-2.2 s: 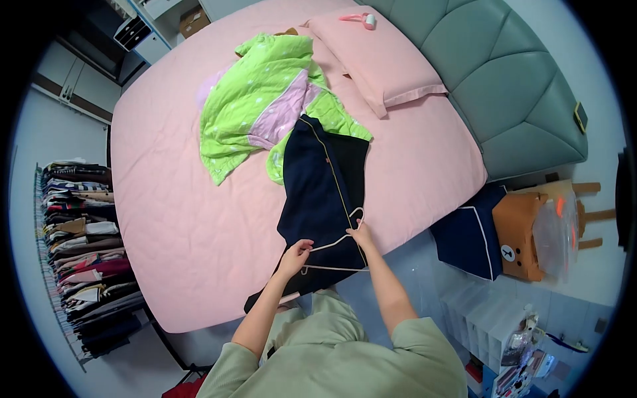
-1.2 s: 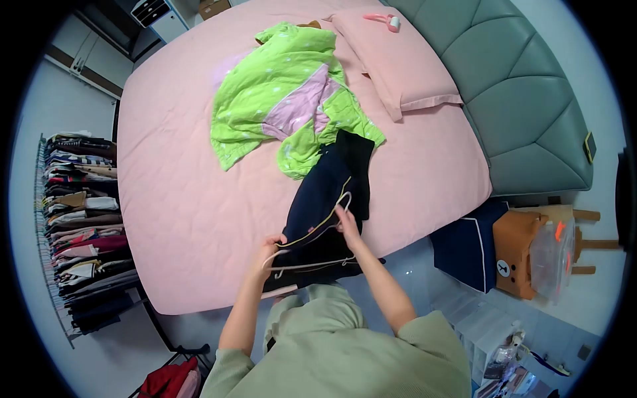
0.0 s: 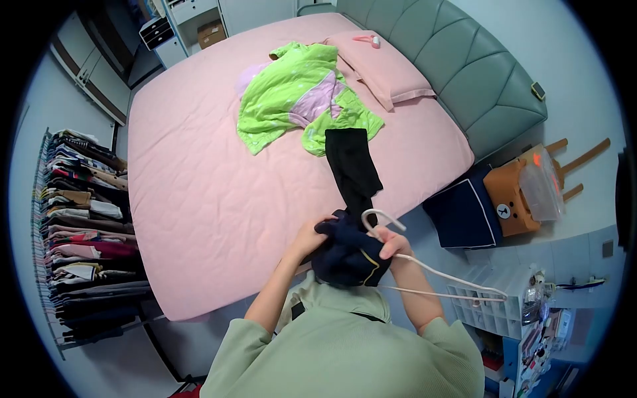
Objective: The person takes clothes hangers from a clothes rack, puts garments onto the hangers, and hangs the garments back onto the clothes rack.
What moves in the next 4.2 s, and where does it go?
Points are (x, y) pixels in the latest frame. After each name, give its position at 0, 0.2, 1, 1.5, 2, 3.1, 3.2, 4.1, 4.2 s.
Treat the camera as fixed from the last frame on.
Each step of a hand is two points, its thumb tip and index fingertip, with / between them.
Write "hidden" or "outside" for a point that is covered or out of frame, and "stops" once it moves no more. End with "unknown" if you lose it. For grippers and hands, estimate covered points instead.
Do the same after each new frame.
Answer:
navy garment with yellow piping: (348, 254) (359, 250) (356, 273) (352, 319) outside outside outside outside outside
cream plastic hanger: (423, 274) (442, 276) (441, 239) (423, 252) (392, 324) outside outside outside outside
left hand: (331, 234)/(335, 221) (320, 237)/(319, 227) (302, 330)/(288, 307) (333, 397)/(313, 385) outside outside outside outside outside
right hand: (384, 256)/(364, 246) (416, 251)/(395, 237) (400, 212)/(396, 209) (370, 242)/(371, 239) (338, 334)/(344, 327) outside outside outside outside

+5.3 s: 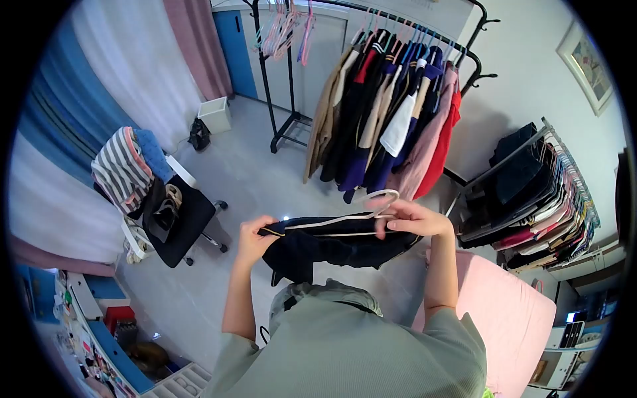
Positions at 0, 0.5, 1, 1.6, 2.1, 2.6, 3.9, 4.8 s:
navy garment with yellow piping: (333, 248) (282, 200) (265, 146) (303, 103) (295, 111) (295, 102) (340, 68) (339, 69)
cream plastic hanger: (348, 223) (277, 169) (268, 120) (303, 73) (294, 81) (306, 75) (356, 37) (355, 36)
left hand: (279, 232)/(275, 225) (228, 175)/(219, 152) (264, 165)/(249, 138) (283, 115)/(283, 93) (272, 107)/(279, 88) (275, 89)/(287, 75) (338, 66)/(340, 52) (313, 61)/(313, 44)
right hand: (388, 226)/(368, 208) (289, 161)/(281, 164) (260, 109)/(256, 101) (300, 58)/(296, 53) (290, 69)/(287, 64) (294, 59)/(300, 57) (349, 26)/(354, 25) (313, 39)/(318, 26)

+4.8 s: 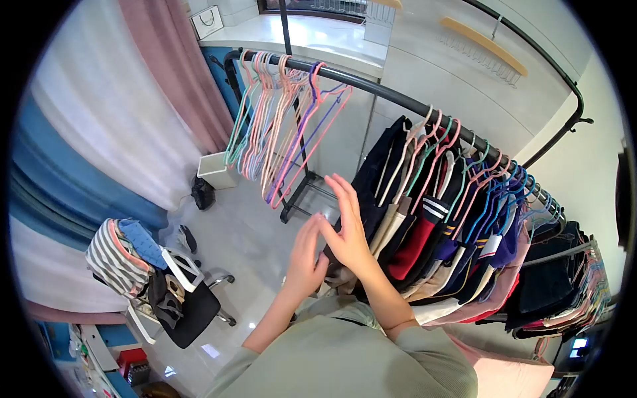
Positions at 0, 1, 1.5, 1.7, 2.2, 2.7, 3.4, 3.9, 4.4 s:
pale pink plastic hanger: hidden hidden (268, 129) (268, 129) (263, 130) (267, 157) (343, 252) (340, 394) outside
left hand: (321, 253)/(321, 220) (254, 193)/(248, 166) (247, 188)/(249, 176) (247, 189)/(246, 187) (244, 194)/(242, 195) (269, 255)/(271, 249) (301, 264)/(308, 264) (320, 342)/(326, 346) outside
right hand: (320, 218)/(331, 179) (250, 170)/(260, 157) (253, 171)/(272, 150) (252, 171)/(265, 150) (246, 166)/(254, 151) (258, 170)/(264, 160) (373, 305)/(353, 312) outside outside

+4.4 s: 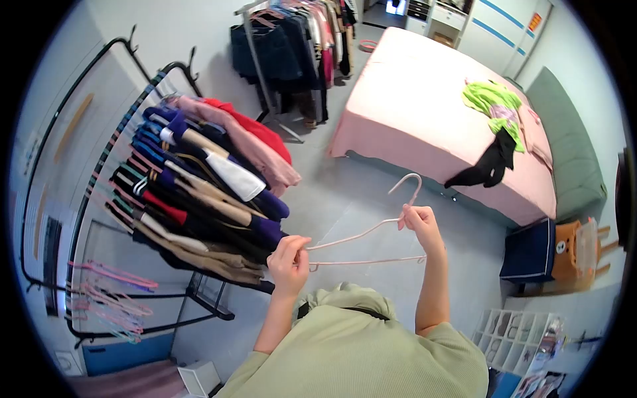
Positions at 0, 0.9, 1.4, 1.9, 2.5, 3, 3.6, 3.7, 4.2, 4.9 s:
pale pink plastic hanger: (368, 243) (447, 149) (484, 148) (523, 159) (525, 131) (525, 125) (520, 145) (518, 147) (513, 150) (517, 122)
black trousers: (490, 164) (490, 164) (490, 164) (490, 164) (490, 164) (490, 164) (490, 164) (490, 164) (490, 164) (486, 147)
left hand: (301, 248)/(306, 241) (417, 143)/(420, 140) (466, 139)/(467, 138) (502, 143)/(504, 142) (510, 120)/(512, 120) (515, 109)/(517, 109) (518, 123)/(518, 125) (515, 124)/(514, 126) (509, 140)/(508, 141) (509, 122)/(507, 120)
right hand: (405, 205)/(401, 228) (465, 155)/(455, 167) (494, 161)/(487, 165) (529, 174)/(523, 176) (530, 146)/(525, 147) (531, 151)/(528, 149) (516, 162)/(515, 163) (513, 163)/(513, 164) (511, 154)/(509, 158) (515, 121)/(513, 120)

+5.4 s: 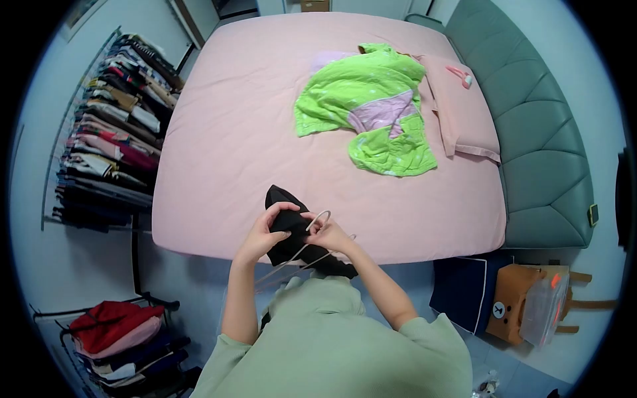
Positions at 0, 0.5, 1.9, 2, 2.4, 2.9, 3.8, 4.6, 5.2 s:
pale pink plastic hanger: (302, 254) (236, 312) (188, 355) (196, 352) (209, 345) (200, 313) (216, 322) (201, 335) (184, 312)
black trousers: (294, 234) (246, 276) (243, 286) (240, 283) (250, 288) (260, 264) (247, 276) (223, 263) (293, 270)
left hand: (289, 238)/(297, 211) (177, 302)/(174, 290) (183, 324)/(194, 318) (176, 327)/(185, 319) (176, 331)/(189, 326) (192, 366)/(209, 358) (194, 325)/(196, 311) (146, 247)/(127, 236) (239, 309)/(231, 287)
right hand: (305, 240)/(300, 219) (242, 289)/(243, 286) (196, 340)/(201, 341) (205, 342)/(197, 332) (211, 324)/(203, 310) (215, 295)/(213, 288) (219, 312)/(217, 302) (218, 326)/(205, 304) (199, 318)/(194, 302)

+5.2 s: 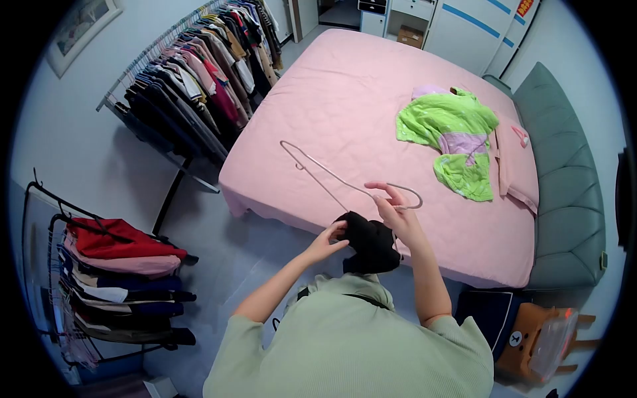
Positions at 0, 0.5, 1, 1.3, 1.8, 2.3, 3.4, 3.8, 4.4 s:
pale pink plastic hanger: (348, 196) (367, 198) (375, 220) (373, 216) (382, 213) (341, 197) (339, 211) (348, 226) (365, 181)
black trousers: (370, 244) (378, 245) (348, 237) (367, 241) (385, 248) (357, 231) (348, 234) (337, 246) (351, 229)
left hand: (347, 244)/(347, 220) (352, 220)/(350, 217) (301, 181)/(300, 185) (322, 204)/(314, 188) (332, 246)/(313, 240) (279, 225)/(274, 241) (276, 237)/(276, 245) (290, 239)/(289, 245) (299, 230)/(300, 218)
right hand: (377, 198)/(369, 187) (399, 198)/(384, 191) (406, 218)/(396, 223) (398, 212)/(389, 218) (415, 185)/(418, 173) (429, 192)/(428, 193) (427, 191)/(424, 188) (362, 217)/(366, 216) (387, 162)/(391, 158)

